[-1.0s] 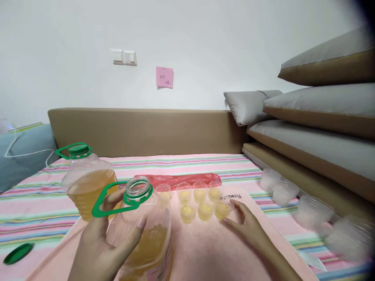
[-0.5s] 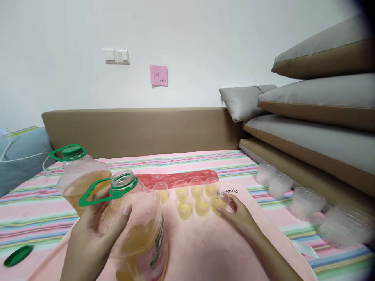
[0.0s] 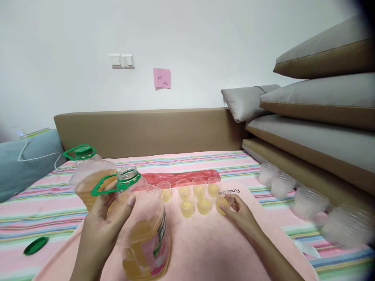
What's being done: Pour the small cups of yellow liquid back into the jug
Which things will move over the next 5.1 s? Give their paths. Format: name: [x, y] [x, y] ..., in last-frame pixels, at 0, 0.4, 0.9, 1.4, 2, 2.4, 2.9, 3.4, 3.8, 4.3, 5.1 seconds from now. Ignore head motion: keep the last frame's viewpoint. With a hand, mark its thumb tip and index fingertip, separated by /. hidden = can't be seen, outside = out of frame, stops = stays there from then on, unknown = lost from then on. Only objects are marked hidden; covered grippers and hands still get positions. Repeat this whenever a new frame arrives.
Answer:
small clear plastic cup: [223, 203] [228, 202] [232, 190] [186, 166] [164, 166] [164, 163] [165, 161] [164, 160] [163, 159] [162, 158] [158, 159]
left hand: [132, 194]/[122, 180] [130, 190]/[120, 175] [138, 190]/[130, 176] [144, 196]/[137, 183] [146, 197]/[141, 183] stops
right hand: [220, 204]/[224, 197] [224, 202]/[229, 195] [230, 189]/[234, 181] [179, 166]/[186, 156] [158, 176]/[161, 159] [159, 175]/[158, 155] [161, 174]/[160, 153] [163, 171]/[155, 152] [163, 171]/[153, 150] [164, 169]/[150, 148] [161, 170]/[145, 148]

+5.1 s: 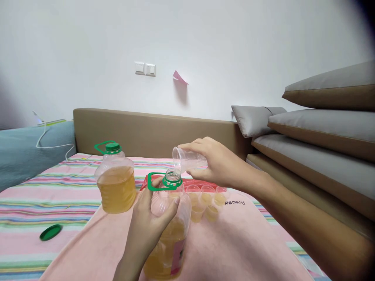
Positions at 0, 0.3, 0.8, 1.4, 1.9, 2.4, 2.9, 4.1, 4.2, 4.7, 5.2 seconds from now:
small clear plastic cup: [189, 160] [186, 158] [180, 158] [173, 158] [173, 157] [171, 157] [174, 157] [179, 157] [178, 156] [174, 157] [173, 157]
right hand: [192, 170]/[178, 149] [190, 169]/[174, 149] [189, 166]/[167, 153] [183, 166]/[171, 158] [179, 165]/[176, 154] [179, 166]/[177, 159] [183, 164]/[173, 153] [175, 156]/[190, 162] [174, 156]/[189, 162] [168, 158]/[192, 155] [160, 157]/[187, 152]

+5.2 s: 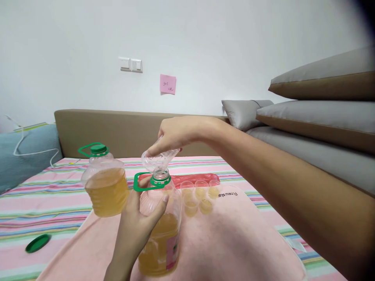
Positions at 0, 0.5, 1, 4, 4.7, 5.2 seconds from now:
right hand: [146, 158]/[172, 150] [147, 157]/[173, 151] [150, 158]/[180, 148] [328, 186]/[328, 187] [317, 192]/[313, 190] [230, 187]/[228, 182]

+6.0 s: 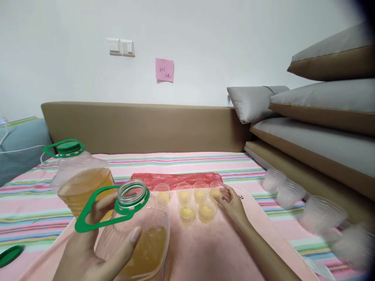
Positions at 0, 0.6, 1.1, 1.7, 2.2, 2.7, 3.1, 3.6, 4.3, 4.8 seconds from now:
small clear plastic cup: [216, 192] [234, 205] [233, 205] [233, 206] [241, 198] [191, 188] [167, 178] [158, 175] [159, 170] [152, 167]
left hand: [130, 224]/[124, 194] [136, 219]/[126, 191] [136, 216]/[124, 190] [136, 215]/[123, 189] [140, 216]/[131, 191] [140, 217]/[132, 194] stops
right hand: [215, 194]/[221, 184] [233, 205]/[241, 197] [231, 207]/[236, 197] [232, 207]/[237, 197] [239, 197]/[245, 184] [185, 194]/[191, 164] [164, 190]/[165, 160] [164, 185]/[154, 153] [169, 182]/[147, 149] [158, 181]/[136, 153]

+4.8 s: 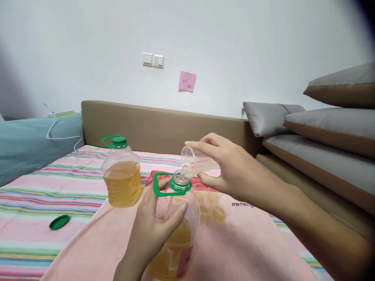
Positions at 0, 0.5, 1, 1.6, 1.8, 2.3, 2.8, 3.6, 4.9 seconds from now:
small clear plastic cup: [199, 160] [197, 160] [194, 160] [188, 158] [188, 159] [190, 159] [186, 159] [184, 157] [195, 160]
right hand: [200, 171]/[185, 148] [201, 169]/[182, 151] [201, 167]/[181, 153] [205, 163]/[176, 153] [206, 162]/[175, 152] [208, 161]/[182, 160] [207, 161]/[178, 153] [199, 162]/[175, 148] [188, 164]/[184, 152]

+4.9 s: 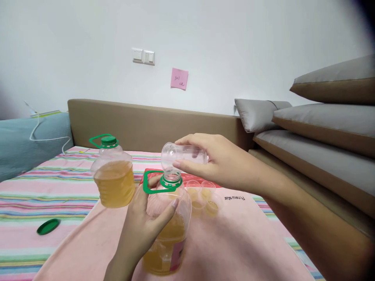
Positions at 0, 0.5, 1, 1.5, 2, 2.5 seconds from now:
right hand: [176, 161]/[173, 150] [175, 161]/[172, 153] [173, 154]/[177, 164] [173, 158]/[176, 159] [171, 159]/[178, 162] [173, 148]/[191, 165]

